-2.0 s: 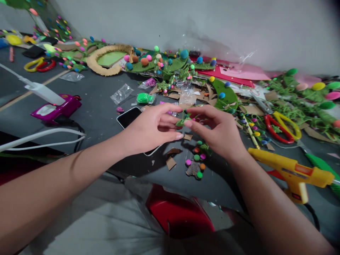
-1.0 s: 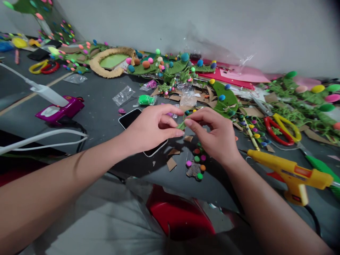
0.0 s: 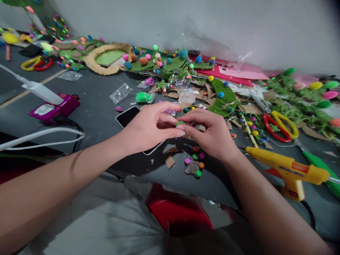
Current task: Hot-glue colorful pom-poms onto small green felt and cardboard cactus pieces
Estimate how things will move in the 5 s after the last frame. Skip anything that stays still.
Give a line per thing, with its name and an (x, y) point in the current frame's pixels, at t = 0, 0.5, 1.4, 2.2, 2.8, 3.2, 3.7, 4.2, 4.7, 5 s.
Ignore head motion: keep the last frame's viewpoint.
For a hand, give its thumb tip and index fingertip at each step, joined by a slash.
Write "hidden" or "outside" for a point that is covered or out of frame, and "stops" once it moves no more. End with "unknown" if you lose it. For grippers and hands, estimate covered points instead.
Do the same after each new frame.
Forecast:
plastic packet of bright pink clay: (168, 111) (168, 111) (168, 111) (168, 111) (167, 107) (168, 108) (175, 111) (179, 113) (177, 114) (163, 106)
left hand: (186, 133)/(184, 112) (185, 138)/(184, 112) (186, 133)/(182, 118) (179, 136)/(181, 124) (167, 113)/(174, 81) (168, 114)/(174, 88) (178, 118)/(187, 61) (180, 121)/(191, 64) (177, 121)/(186, 65) (167, 114)/(171, 70)
right hand: (178, 127)/(178, 123) (181, 127)/(182, 115) (183, 123)/(181, 127) (179, 129)/(187, 131) (189, 111)/(190, 120) (189, 114)/(188, 116) (188, 116)/(186, 114) (182, 121)/(183, 116) (187, 114)/(189, 119) (208, 98)/(199, 113)

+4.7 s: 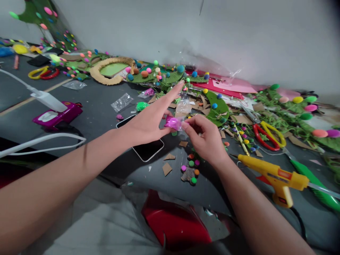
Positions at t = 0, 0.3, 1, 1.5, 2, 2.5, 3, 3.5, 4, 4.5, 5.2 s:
green modelling clay piece: hidden hidden hidden (180, 124) (181, 136) (181, 131) (180, 126) (179, 129) (176, 131) (179, 130) (182, 127)
plastic packet of bright pink clay: (174, 123) (162, 115) hidden hidden (166, 115) stops
left hand: (174, 129)/(182, 82) (164, 123)/(169, 85) (182, 142)/(184, 114) (178, 131)/(178, 116) (185, 143)/(183, 128) (180, 136)/(180, 125) (178, 139)/(179, 116) (179, 136)/(179, 121) (186, 137)/(183, 116) (188, 142)/(183, 116) (185, 135)/(184, 115)
right hand: (183, 123)/(184, 128) (201, 110)/(193, 123) (176, 130)/(183, 132) (185, 123)/(185, 124) (177, 139)/(186, 140) (173, 143)/(174, 136) (179, 133)/(178, 118) (185, 124)/(183, 129) (176, 131)/(178, 132) (175, 134)/(175, 127) (179, 131)/(177, 126)

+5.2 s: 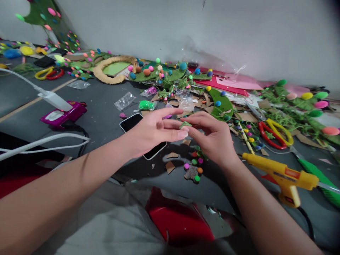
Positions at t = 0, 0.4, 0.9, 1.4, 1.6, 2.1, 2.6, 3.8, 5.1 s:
left hand: (188, 133)/(187, 113) (190, 138)/(186, 121) (188, 134)/(184, 118) (189, 136)/(184, 115) (189, 138)/(186, 118) (190, 136)/(184, 116) (190, 141)/(186, 117) (189, 142)/(186, 119) (176, 133)/(180, 114)
right hand: (182, 129)/(181, 124) (194, 116)/(194, 120) (184, 125)/(184, 128) (181, 131)/(181, 124) (182, 131)/(184, 131) (180, 131)/(180, 129) (184, 129)/(183, 121) (189, 127)/(189, 118) (184, 127)/(187, 127)

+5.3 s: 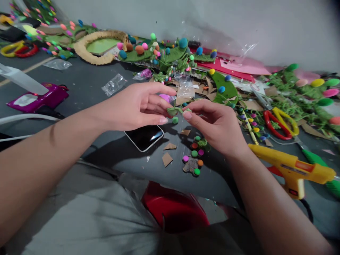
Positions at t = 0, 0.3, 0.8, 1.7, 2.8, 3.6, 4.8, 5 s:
green modelling clay piece: (176, 110) (178, 117) (178, 116) (180, 110) (178, 119) (177, 119) (179, 116) (176, 120)
left hand: (167, 122)/(177, 96) (171, 128)/(184, 101) (173, 123)/(178, 101) (176, 127)/(182, 102) (181, 126)/(181, 108) (179, 125)/(179, 111) (176, 122)/(182, 102) (182, 127)/(182, 106)
right hand: (183, 117)/(183, 112) (175, 128)/(176, 110) (180, 118)/(183, 120) (184, 113)/(186, 105) (178, 122)/(178, 121) (179, 122)/(179, 123) (178, 124)/(177, 110) (178, 123)/(175, 121)

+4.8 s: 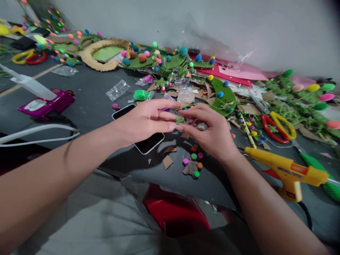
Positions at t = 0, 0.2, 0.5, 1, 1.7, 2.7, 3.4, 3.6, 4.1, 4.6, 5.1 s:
green modelling clay piece: (180, 120) (176, 124) (180, 119) (177, 123) (180, 123) (178, 123) (178, 122) (183, 119) (182, 117) (178, 120) (194, 138)
left hand: (177, 126)/(182, 107) (182, 131)/(182, 111) (178, 127)/(180, 112) (182, 129)/(181, 111) (182, 130)/(182, 112) (183, 133)/(185, 108) (181, 129)/(181, 111) (181, 128)/(180, 113) (179, 127)/(182, 108) (181, 123)/(181, 114) (184, 126)/(184, 124)
right hand: (178, 128)/(178, 114) (178, 127)/(176, 125) (187, 116)/(188, 117) (178, 125)/(174, 123) (182, 117)/(185, 121) (175, 127)/(176, 119) (180, 122)/(182, 122) (190, 112)/(191, 113) (183, 126)/(178, 113) (176, 138)/(171, 112) (188, 129)/(192, 132)

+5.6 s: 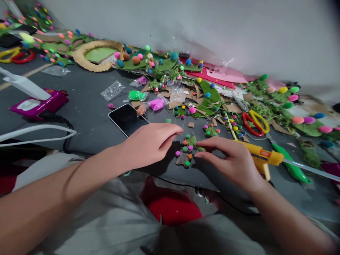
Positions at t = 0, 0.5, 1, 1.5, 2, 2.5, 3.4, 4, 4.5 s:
green modelling clay piece: (201, 149) (197, 146) (193, 151) (191, 148) (191, 151) (196, 139) (194, 143) (192, 142) (185, 144)
left hand: (174, 138)/(183, 134) (185, 152)/(193, 141) (187, 150)/(191, 151) (190, 152)/(195, 144) (188, 152)/(198, 148) (188, 142)/(190, 141) (189, 147)/(198, 144) (191, 147)/(197, 143) (180, 150)/(191, 143)
right hand: (198, 156)/(196, 148) (196, 154)/(196, 144) (186, 161)/(186, 152) (193, 150)/(193, 155) (188, 161)/(180, 150) (204, 142)/(200, 142) (198, 149)/(196, 127) (201, 145)/(204, 149) (197, 149)/(198, 146)

